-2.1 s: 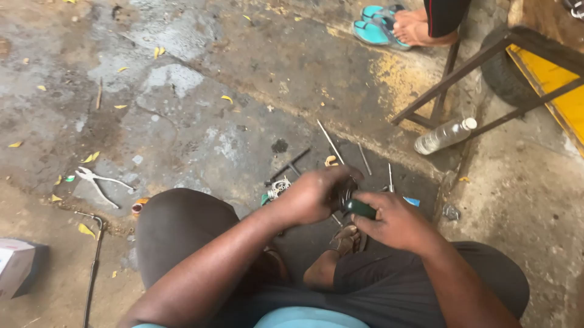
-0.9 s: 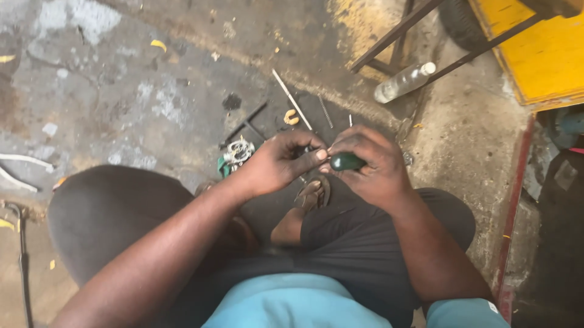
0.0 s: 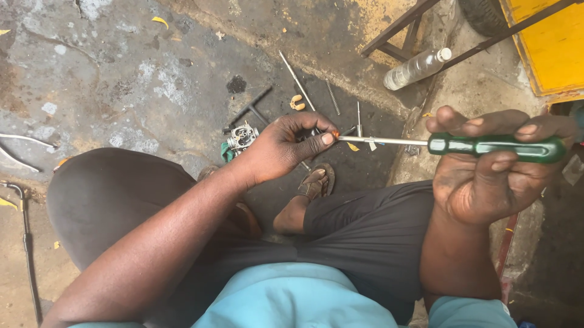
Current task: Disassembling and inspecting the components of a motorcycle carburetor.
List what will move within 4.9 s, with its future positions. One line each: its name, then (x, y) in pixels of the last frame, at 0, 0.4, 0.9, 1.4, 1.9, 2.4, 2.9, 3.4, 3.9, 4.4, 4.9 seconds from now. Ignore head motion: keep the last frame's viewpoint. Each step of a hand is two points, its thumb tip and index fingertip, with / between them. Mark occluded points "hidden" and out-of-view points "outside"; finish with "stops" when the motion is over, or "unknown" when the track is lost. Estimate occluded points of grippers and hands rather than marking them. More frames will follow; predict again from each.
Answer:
green-handled screwdriver: (447, 143) (449, 142) (435, 125) (402, 124) (366, 123) (362, 121) (355, 126) (350, 129) (345, 130) (349, 133) (355, 141)
black diaphragm slide with needle: (308, 135) (307, 136) (298, 126) (288, 96) (281, 79) (285, 81) (285, 87) (298, 97) (302, 102) (300, 105) (297, 109)
small orange plastic retainer: (335, 135) (335, 138) (325, 126) (313, 109) (305, 94) (302, 87) (291, 96) hidden hidden hidden hidden
left hand: (332, 141)/(337, 138) (332, 143)/(338, 141) (324, 134)/(323, 131) (311, 118)/(308, 110) (307, 105)/(302, 91) (308, 103)/(298, 57) (299, 113)/(287, 59) (303, 119)/(304, 87) (305, 122)/(309, 90) (303, 127)/(309, 93) (301, 129)/(305, 98)
right hand: (497, 153)/(521, 137) (504, 149)/(522, 135) (491, 133)/(496, 121) (419, 142)/(420, 117) (374, 143)/(371, 120) (370, 139)/(370, 117) (365, 143)/(365, 124) (358, 146)/(357, 124) (354, 148)/(351, 124) (354, 149)/(353, 127) (357, 158)/(358, 132)

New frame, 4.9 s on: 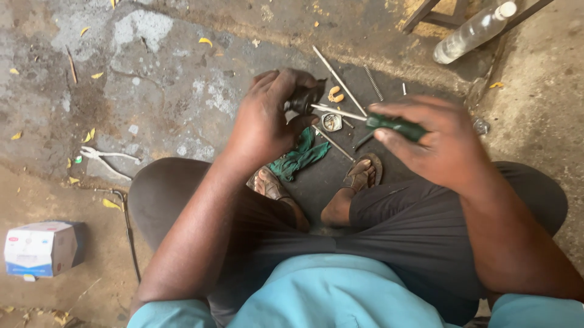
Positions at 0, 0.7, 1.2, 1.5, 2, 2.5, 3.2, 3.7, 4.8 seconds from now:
green-handled screwdriver: (370, 120) (430, 170) (405, 164) (396, 162) (397, 162) (397, 160) (392, 161) (400, 163) (403, 167)
black diaphragm slide with needle: (304, 97) (329, 122) (335, 127) (334, 128) (333, 128) (334, 129) (338, 136) (341, 137) (341, 142)
left hand: (314, 116)/(309, 85) (336, 149)/(340, 105) (341, 155)/(346, 113) (340, 156)/(346, 115) (339, 155)/(345, 114) (339, 157)/(346, 117) (339, 163)/(350, 125) (341, 164)/(352, 127) (343, 167)/(355, 131)
right hand: (376, 139)/(373, 111) (453, 203)/(490, 172) (427, 199)/(452, 164) (410, 194)/(434, 160) (409, 192)/(435, 158) (410, 187)/(438, 154) (383, 191)/(418, 152) (395, 194)/(432, 153) (410, 190)/(431, 152)

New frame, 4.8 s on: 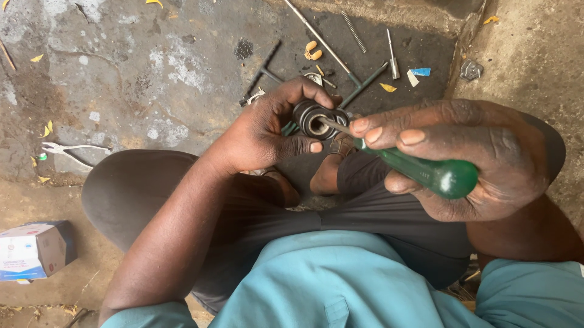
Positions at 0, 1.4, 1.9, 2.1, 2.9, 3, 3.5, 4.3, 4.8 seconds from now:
green-handled screwdriver: (381, 151) (375, 155) (364, 156) (371, 157) (521, 127) (504, 101) hidden hidden hidden
black diaphragm slide with needle: (317, 120) (319, 124) (325, 126) (322, 124) (329, 131) (337, 137) (331, 150) (321, 156) (324, 151)
left hand: (323, 148)/(330, 106) (327, 152)/(334, 110) (332, 152)/(337, 111) (331, 150)/(336, 108) (329, 163)/(336, 112) (334, 170)/(342, 117) (333, 189)/(339, 125) (327, 178)/(322, 109) (336, 183)/(315, 93)
right hand: (393, 174)/(411, 133) (385, 185)/(401, 141) (347, 191)/(378, 163) (382, 179)/(387, 147) (583, 122)/(571, 109) (544, 61)/(531, 54) (361, 113)/(344, 90) (370, 119)/(351, 81) (367, 122)/(349, 86)

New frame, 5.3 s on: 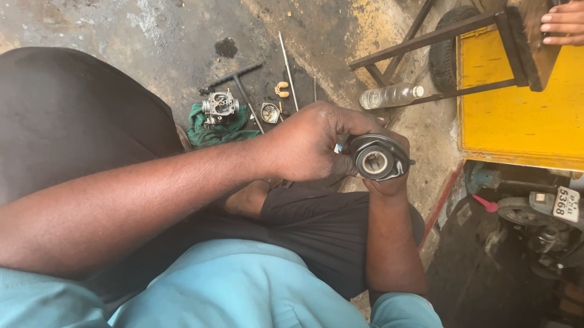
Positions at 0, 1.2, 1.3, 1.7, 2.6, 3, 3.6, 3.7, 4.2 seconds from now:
green-handled screwdriver: hidden hidden hidden (342, 166) (359, 188) (367, 175) (359, 181) (375, 176) (327, 127)
black diaphragm slide with needle: (378, 158) (373, 146) (366, 143) (339, 120) (346, 162) (334, 148) (351, 144) (348, 136) (344, 100)
left hand: (356, 171)/(383, 146) (366, 170)/(378, 138) (360, 169)/(369, 137) (342, 146)/(346, 113) (338, 158)/(346, 149) (339, 119)/(326, 139) (344, 138)/(345, 139) (339, 134)/(341, 130) (333, 94)/(333, 88)
right hand: (358, 160)/(355, 135) (362, 158)/(366, 139) (353, 158)/(356, 142) (331, 142)/(327, 134) (360, 151)/(353, 146) (359, 144)/(350, 136) (376, 127)/(362, 126) (390, 136)/(372, 128) (304, 122)/(317, 107)

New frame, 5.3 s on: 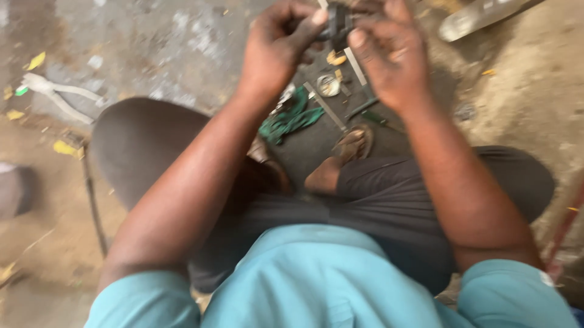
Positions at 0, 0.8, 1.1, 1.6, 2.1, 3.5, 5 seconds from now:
black diaphragm slide with needle: (336, 26) (485, 41) (477, 13) (426, 73) (454, 61) (374, 99) (370, 104)
silver carburetor body: (286, 94) (297, 101) (302, 90) (338, 86) (328, 76) (332, 102) (332, 106)
left hand: (321, 17)/(322, 21) (298, 104)/(292, 81) (308, 96)/(305, 74) (342, 110)/(353, 39) (333, 84)/(335, 42) (324, 69)/(350, 82) (320, 72)/(345, 79)
right hand: (356, 39)/(355, 30) (526, 49)/(506, 42) (516, 14)/(502, 11) (449, 79)/(440, 73) (478, 77)/(459, 70) (374, 123)/(390, 109) (367, 120)/(385, 118)

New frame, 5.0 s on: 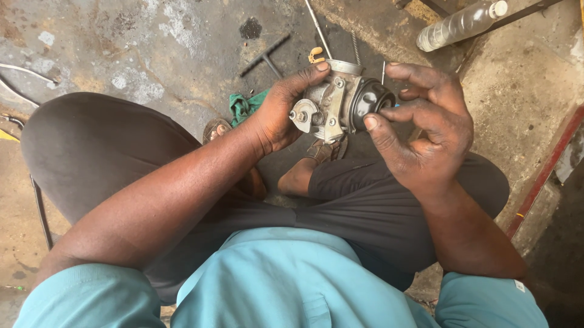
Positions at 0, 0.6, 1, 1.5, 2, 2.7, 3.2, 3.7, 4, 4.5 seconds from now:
black diaphragm slide with needle: (371, 105) (372, 109) (379, 110) (372, 107) (358, 79) (307, 132) stops
silver carburetor body: (326, 103) (325, 106) (330, 106) (324, 101) (274, 49) (271, 43) (296, 39) (298, 36) (308, 33) (308, 35)
long coil spring: (356, 48) (356, 48) (356, 48) (356, 48) (356, 48) (356, 48) (361, 53) outside outside outside
left hand: (320, 65)/(342, 77) (321, 69)/(341, 75) (321, 70)/(338, 66) (315, 66)/(335, 62) (246, 16)/(282, 20) (236, 17)/(259, 4) outside/(305, 4) outside/(306, 6) outside/(310, 6) outside/(313, 6)
right hand: (366, 120)/(383, 121) (367, 126)/(386, 121) (376, 125)/(395, 123) (363, 130)/(379, 117) (356, 85)/(362, 78) (308, 114)/(311, 110) (347, 90)/(349, 87) outside outside (469, 31)/outside

